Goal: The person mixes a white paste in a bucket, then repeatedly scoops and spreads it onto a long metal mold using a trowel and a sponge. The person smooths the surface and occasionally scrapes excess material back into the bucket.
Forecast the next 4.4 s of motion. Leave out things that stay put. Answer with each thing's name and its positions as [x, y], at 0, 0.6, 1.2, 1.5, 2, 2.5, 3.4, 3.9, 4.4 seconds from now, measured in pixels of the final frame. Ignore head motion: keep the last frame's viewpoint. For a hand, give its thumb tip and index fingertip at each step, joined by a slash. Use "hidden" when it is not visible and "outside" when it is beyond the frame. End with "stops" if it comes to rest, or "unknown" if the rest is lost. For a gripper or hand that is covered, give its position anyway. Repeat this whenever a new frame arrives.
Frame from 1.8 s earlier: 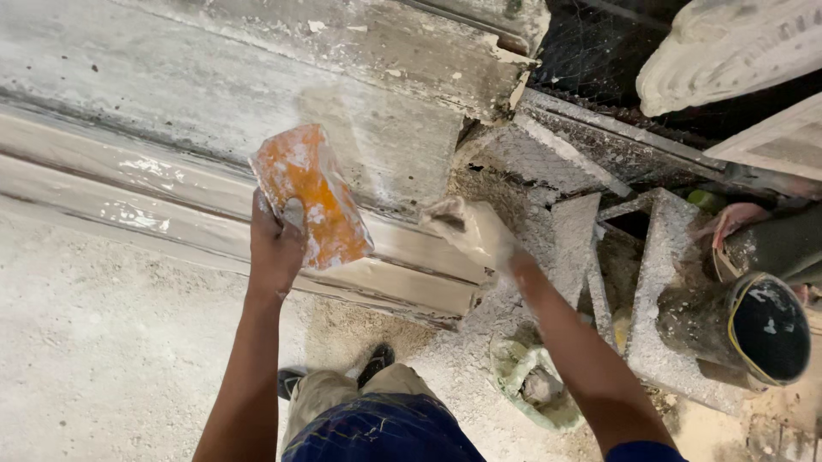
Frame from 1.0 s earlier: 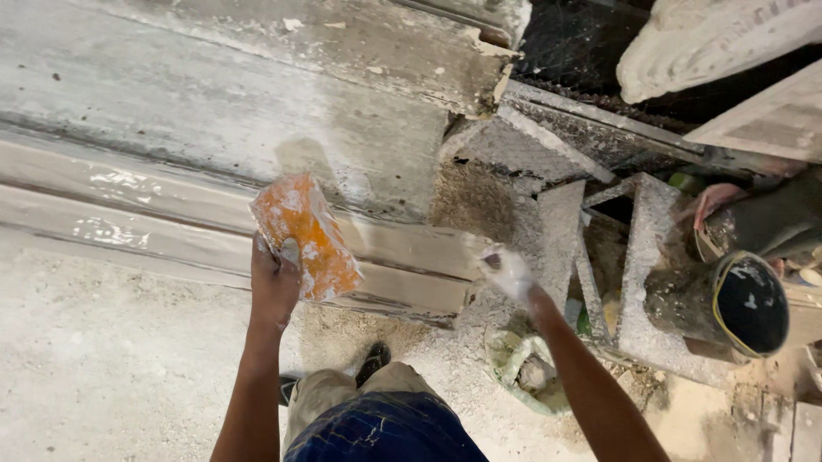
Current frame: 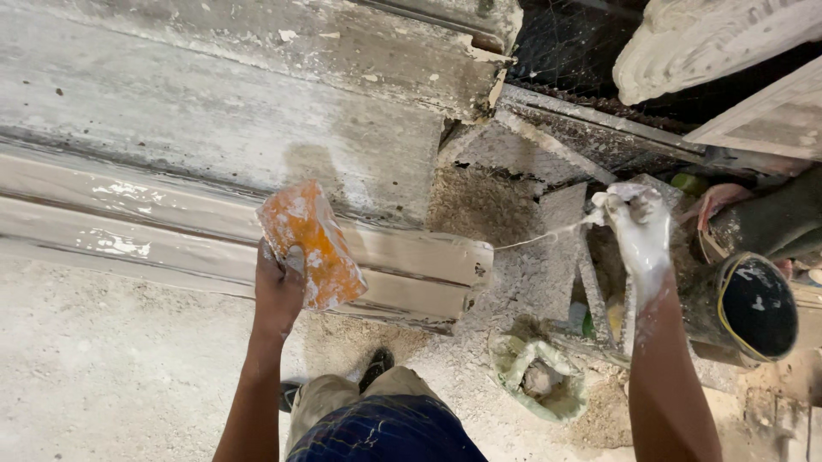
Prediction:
orange plastic scraper: [312, 245] [304, 250] [296, 264] [267, 278] [166, 328] outside outside outside outside
left hand: [298, 247]/[292, 228] [294, 256]/[285, 232] [283, 278]/[276, 251] [254, 285]/[242, 265] [149, 336]/[138, 318] outside outside outside outside
right hand: [615, 201]/[609, 194] [524, 210]/[527, 219] [509, 265]/[502, 267] [518, 270]/[514, 269] [350, 228]/[343, 233] [77, 243]/[74, 247] outside outside outside

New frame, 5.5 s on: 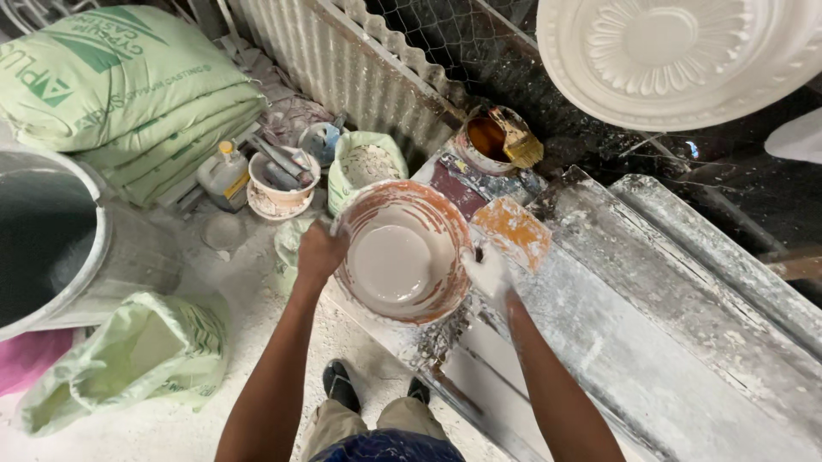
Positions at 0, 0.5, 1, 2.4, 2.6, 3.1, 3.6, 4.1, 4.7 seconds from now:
orange plaster bucket: [402, 253] [416, 272] [453, 270] [475, 294] [509, 315] [591, 388] outside outside outside
left hand: [344, 227]/[326, 225] [380, 239]/[373, 221] [433, 254]/[430, 244] [476, 299]/[475, 294] [514, 329]/[511, 325] [610, 414]/[610, 411] outside outside outside
right hand: [463, 251]/[471, 248] [465, 284]/[470, 296] [490, 271]/[493, 280] [510, 297]/[509, 303] [536, 316]/[532, 320] [603, 377]/[598, 382] [684, 454]/[678, 458] outside outside

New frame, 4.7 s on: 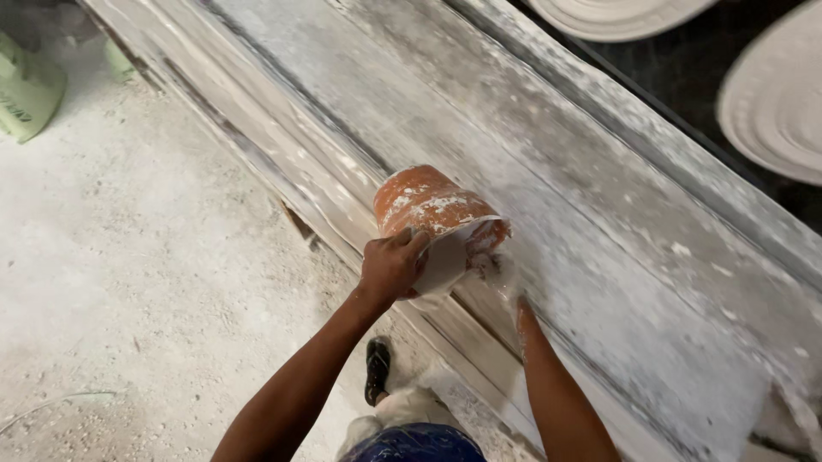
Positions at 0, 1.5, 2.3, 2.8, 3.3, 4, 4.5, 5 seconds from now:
orange plaster bucket: [439, 231] outside outside outside outside outside outside outside
left hand: [426, 247]/[425, 241] outside outside outside outside outside outside outside
right hand: [477, 260]/[477, 259] outside outside outside outside outside outside outside

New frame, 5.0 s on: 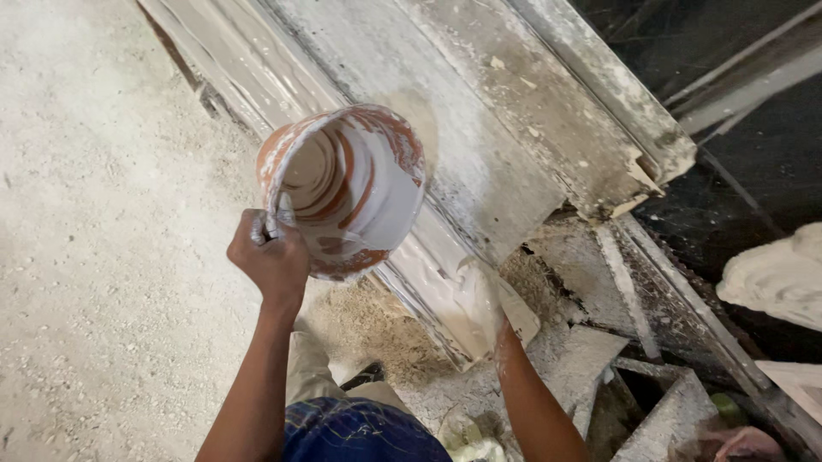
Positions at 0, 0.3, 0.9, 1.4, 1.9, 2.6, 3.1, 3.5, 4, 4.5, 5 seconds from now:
orange plaster bucket: [342, 191] [278, 160] [196, 68] outside outside outside outside outside outside outside outside
left hand: [279, 214]/[276, 229] [212, 188]/[207, 211] [140, 90]/[136, 109] outside outside outside outside outside outside outside outside
right hand: [464, 265]/[459, 273] [431, 215]/[429, 225] [365, 76]/[364, 90] [330, 15]/[331, 32] outside outside outside [315, 18]/[300, 23] outside outside outside

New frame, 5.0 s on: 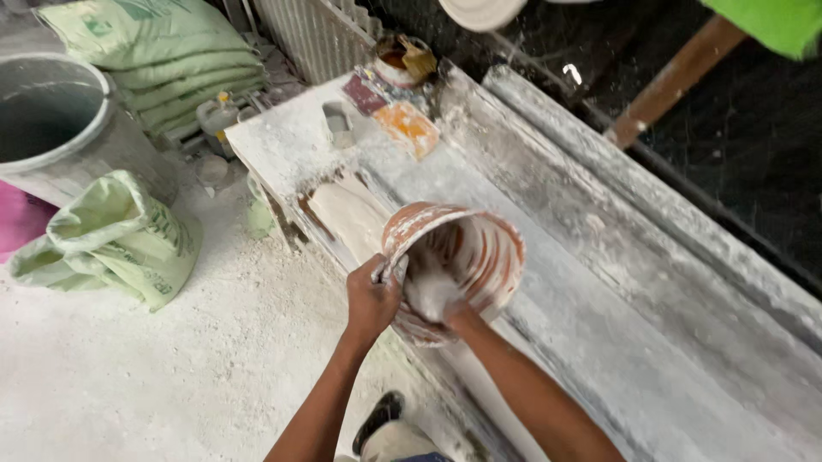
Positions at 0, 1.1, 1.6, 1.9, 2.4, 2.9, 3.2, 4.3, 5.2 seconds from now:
orange plastic scraper: [407, 128] [407, 128] [407, 128] [407, 128] [407, 128] [407, 128] [407, 128] [407, 128] [425, 161]
orange plaster bucket: [452, 271] [392, 169] [441, 193] [433, 192] [325, 143] [296, 119] [311, 120] [275, 77] [300, 102]
left hand: [392, 274]/[394, 270] [376, 199]/[381, 176] [439, 279]/[441, 269] [409, 243]/[418, 229] [282, 196]/[283, 200] [245, 173]/[246, 178] [263, 166]/[264, 166] [272, 142]/[268, 149] [434, 150]/[440, 144]
right hand: [406, 271]/[407, 248] [408, 225]/[414, 220] [426, 218]/[437, 223] [415, 212]/[411, 213] [485, 264]/[476, 270] [428, 215]/[424, 224] [428, 228]/[423, 233] [457, 273]/[459, 274] [457, 306]/[458, 306]

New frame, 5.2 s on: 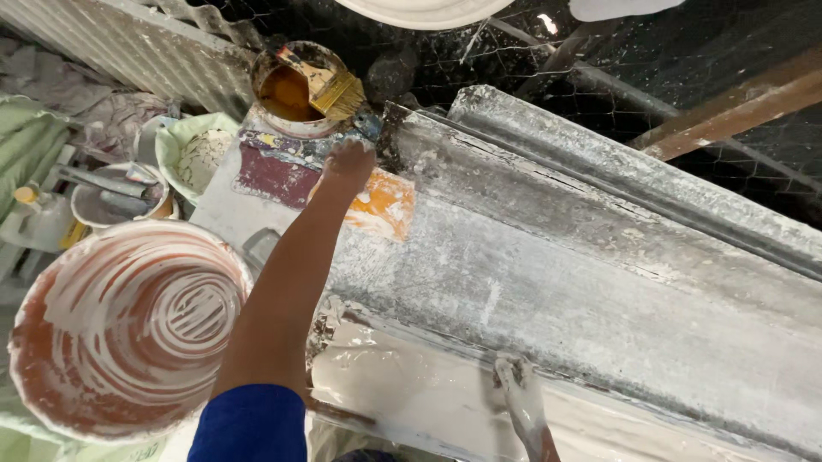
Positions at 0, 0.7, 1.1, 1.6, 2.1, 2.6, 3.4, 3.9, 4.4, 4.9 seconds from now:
orange plastic scraper: [369, 201] [450, 357] outside outside outside outside [327, 350] [335, 347] [283, 374] outside
left hand: [362, 170]/[365, 159] [345, 315]/[351, 283] [262, 448]/[243, 430] [262, 455]/[247, 427] [264, 441]/[248, 414] [277, 397]/[260, 361] [366, 352]/[348, 323] [367, 350]/[351, 324] [319, 362]/[314, 339] [286, 416]/[275, 379]
right hand: [500, 362]/[496, 356] [464, 345]/[452, 339] [409, 341]/[401, 327] [365, 327]/[363, 325] [376, 295]/[375, 295] [343, 330]/[333, 309] [386, 324]/[369, 322] [390, 321]/[371, 319] [369, 329]/[364, 309] [329, 315]/[334, 286]

